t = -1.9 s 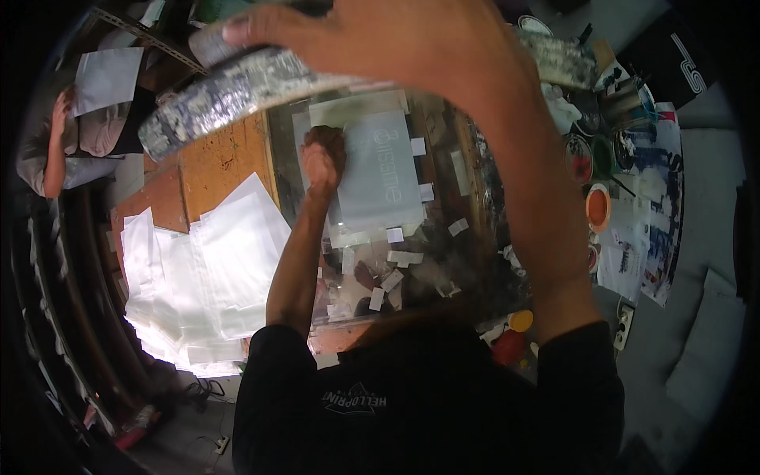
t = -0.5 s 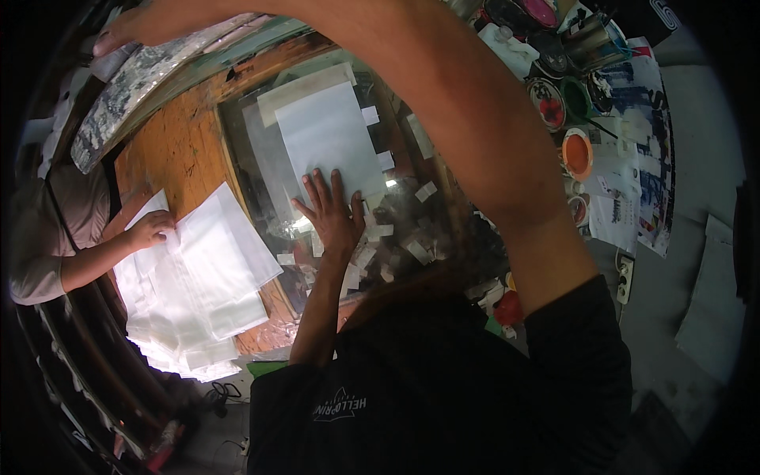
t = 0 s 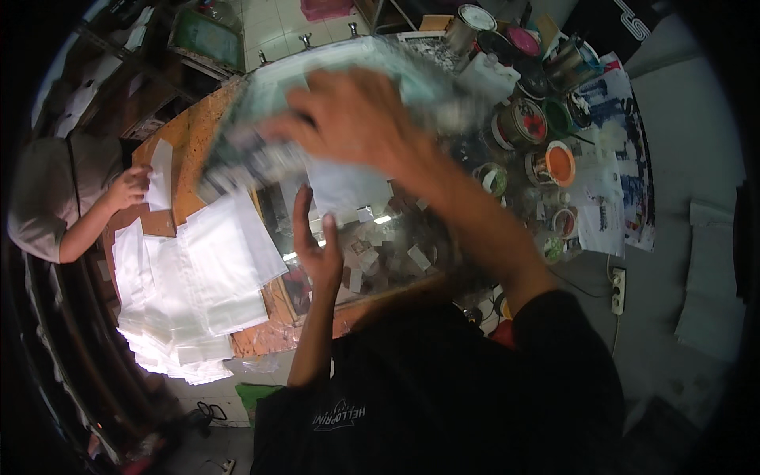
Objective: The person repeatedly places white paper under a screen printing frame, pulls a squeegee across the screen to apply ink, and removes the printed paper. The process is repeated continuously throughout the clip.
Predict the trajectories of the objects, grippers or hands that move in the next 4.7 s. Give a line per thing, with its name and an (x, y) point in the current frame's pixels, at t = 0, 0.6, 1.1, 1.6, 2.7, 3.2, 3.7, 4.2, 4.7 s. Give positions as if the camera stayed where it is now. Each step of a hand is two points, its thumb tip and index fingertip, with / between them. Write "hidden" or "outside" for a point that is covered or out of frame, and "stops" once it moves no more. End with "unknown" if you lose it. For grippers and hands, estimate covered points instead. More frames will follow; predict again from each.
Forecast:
screen printing frame: (332, 107) (337, 143) (336, 144) (337, 139) (253, 31) (267, 58) (276, 39) (343, 126) (337, 144)
wooden squeegee: (279, 128) (339, 190) (319, 103) (346, 197) hidden hidden (221, 11) (331, 166) (332, 90)
white paper sheet: (235, 247) (235, 247) (235, 247) (235, 247) (235, 247) (319, 160) (341, 157) hidden hidden
left hand: (333, 215)/(306, 188) (311, 238)/(328, 239) (312, 237)/(328, 245) (306, 242)/(317, 242) (159, 237)/(148, 244) (356, 184)/(342, 163) (360, 204)/(344, 184) (307, 245)/(305, 225) (319, 243)/(333, 241)
right hand: (276, 134)/(296, 101) (351, 192)/(328, 174) (330, 103)/(311, 85) (345, 210)/(326, 185) outside (233, 14)/outside outside (334, 172)/(329, 145) (338, 92)/(327, 89)

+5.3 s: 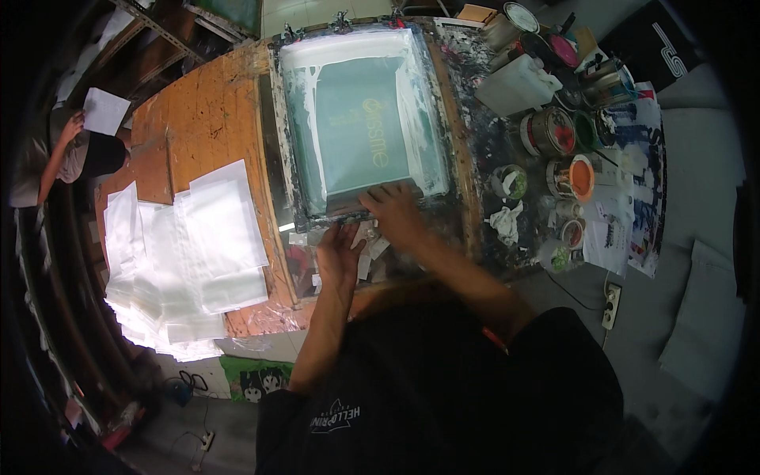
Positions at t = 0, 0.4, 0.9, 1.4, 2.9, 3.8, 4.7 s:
screen printing frame: (362, 121) (370, 115) (344, 25) outside (362, 56) (359, 128) (368, 108)
wooden squeegee: (370, 195) (363, 179) outside outside (291, 24) (353, 141) (374, 171)
white paper sheet: hidden hidden (377, 107) (99, 65) stops
white paper sheet: (226, 220) (226, 220) (226, 220) (226, 220) (365, 138) hidden hidden
left hand: (331, 225)/(340, 218) (318, 226)/(328, 220) (318, 105)/(314, 99) (160, 205)/(143, 215) (371, 188)/(357, 163) (326, 222)/(341, 223) (316, 219)/(325, 214)
right hand: (381, 212)/(364, 195) (367, 191)/(362, 167) outside outside (292, 30)/(334, 12) (363, 145)/(344, 123) (355, 187)/(349, 143)

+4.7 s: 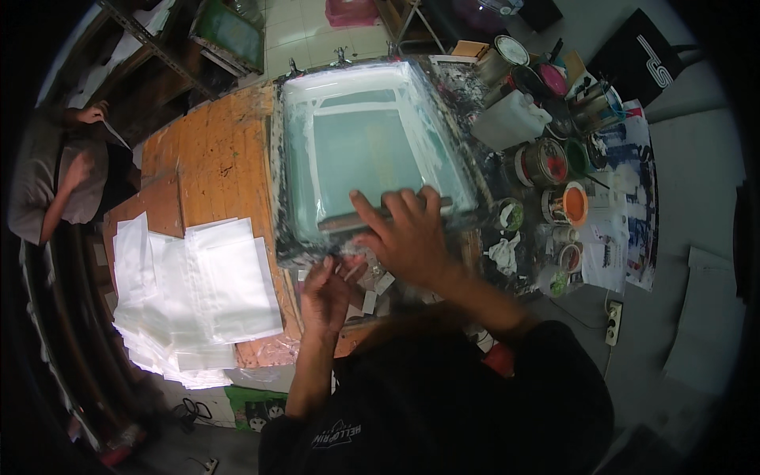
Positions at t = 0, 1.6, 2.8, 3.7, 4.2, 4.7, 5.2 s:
screen printing frame: (370, 157) (352, 65) (332, 63) (361, 164) (360, 166) (365, 162) (368, 130)
wooden squeegee: (378, 217) hidden hidden (366, 162) (356, 134) (373, 235) (324, 120)
white paper sheet: (228, 277) (237, 270) (377, 170) hidden hidden hidden (383, 202)
left hand: (325, 261)/(333, 256) (277, 249)/(250, 240) (377, 213)/(360, 190) (330, 264)/(342, 259) (331, 265)/(343, 263) (335, 264)/(342, 259) (300, 169)/(298, 156)
right hand: (360, 232)/(354, 192) outside outside/(352, 7) (380, 171)/(367, 159) (364, 137)/(348, 132) (382, 248)/(367, 231) (321, 123)/(366, 107)

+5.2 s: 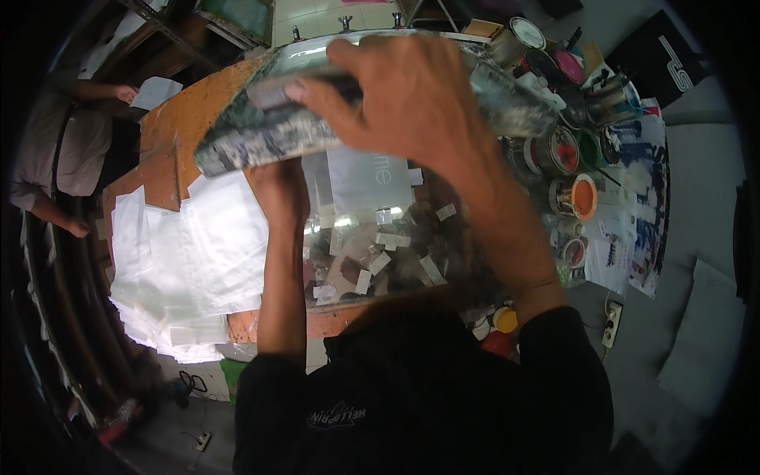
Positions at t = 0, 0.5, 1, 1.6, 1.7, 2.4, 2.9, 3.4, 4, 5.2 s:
screen printing frame: (356, 101) (313, 36) (322, 20) (321, 46) (321, 47) (312, 64) (309, 55) (319, 54) (308, 52) (361, 140)
wooden squeegee: (309, 90) hidden hidden hidden hidden outside outside outside (256, 8) (357, 174)
white paper sheet: (369, 178) (361, 166) (320, 245) (318, 299) (324, 299) (204, 300) (108, 281) (102, 115) stops
white paper sheet: hidden hidden hidden hidden hidden hidden (219, 230) (356, 146) (366, 154) hidden
left hand: (292, 144)/(291, 130) (334, 154)/(335, 153) (178, 376)/(178, 352) (192, 456)/(188, 445) (192, 457)/(189, 445) (146, 238)/(151, 237) (180, 231)/(161, 226) (381, 182)/(373, 157) (381, 203)/(367, 181) (325, 231)/(343, 236)
right hand: (304, 93)/(356, 77) outside outside outside outside outside outside outside/(346, 17) outside/(348, 9) (368, 174)/(346, 154)

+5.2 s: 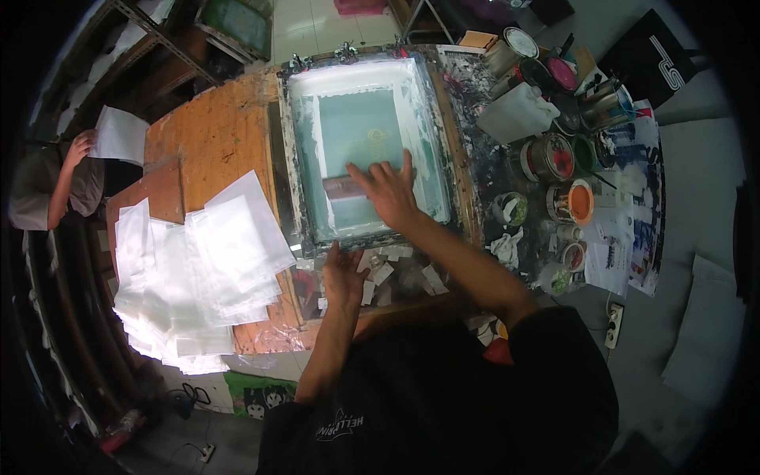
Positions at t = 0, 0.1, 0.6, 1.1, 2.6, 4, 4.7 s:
screen printing frame: (366, 152) (365, 151) (365, 152) (379, 118) (336, 51) (363, 152) (373, 154)
wooden squeegee: (362, 185) (353, 161) (363, 175) (327, 107) (283, 7) (361, 111) (374, 221)
white paper sheet: (247, 228) (247, 228) (247, 228) (247, 228) (365, 160) hidden hidden
left hand: (331, 241)/(347, 246) (333, 245)/(349, 247) (332, 248)/(347, 254) (288, 174)/(292, 156) (380, 204)/(368, 182) (340, 256)/(350, 253) (338, 258)/(342, 254)
right hand: (373, 186)/(352, 166) (367, 161)/(345, 141) (375, 180)/(352, 158) (320, 121)/(345, 72) outside/(342, 7) (368, 117)/(358, 113) (378, 234)/(372, 217)

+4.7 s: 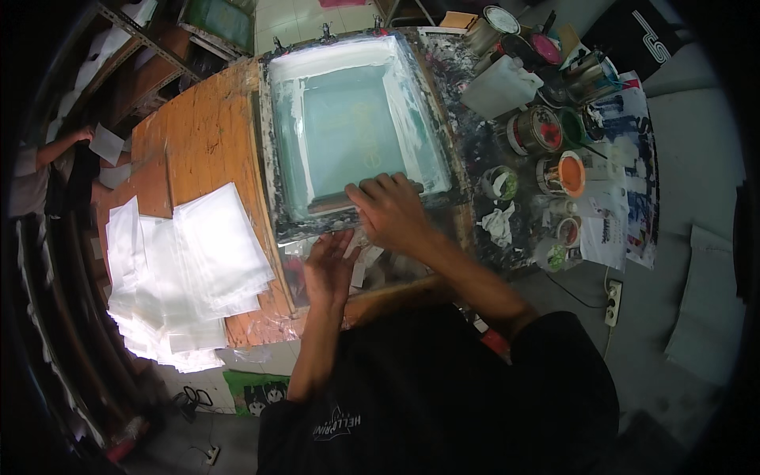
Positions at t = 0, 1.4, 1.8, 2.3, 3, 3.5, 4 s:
screen printing frame: (356, 131) (295, 26) (308, 23) (307, 29) (351, 130) stops
wooden squeegee: (360, 197) hidden outside outside (359, 187) (336, 103) (363, 183)
white paper sheet: (222, 240) (286, 186) (348, 144) (352, 145) hidden hidden hidden
left hand: (326, 238)/(329, 234) (328, 202)/(313, 180) (371, 176)/(353, 154) (370, 196)/(357, 176) (322, 226)/(334, 232) stops
right hand: (365, 211)/(358, 192) outside outside outside (368, 188)/(344, 166) (347, 104)/(327, 85) (368, 192)/(343, 169)

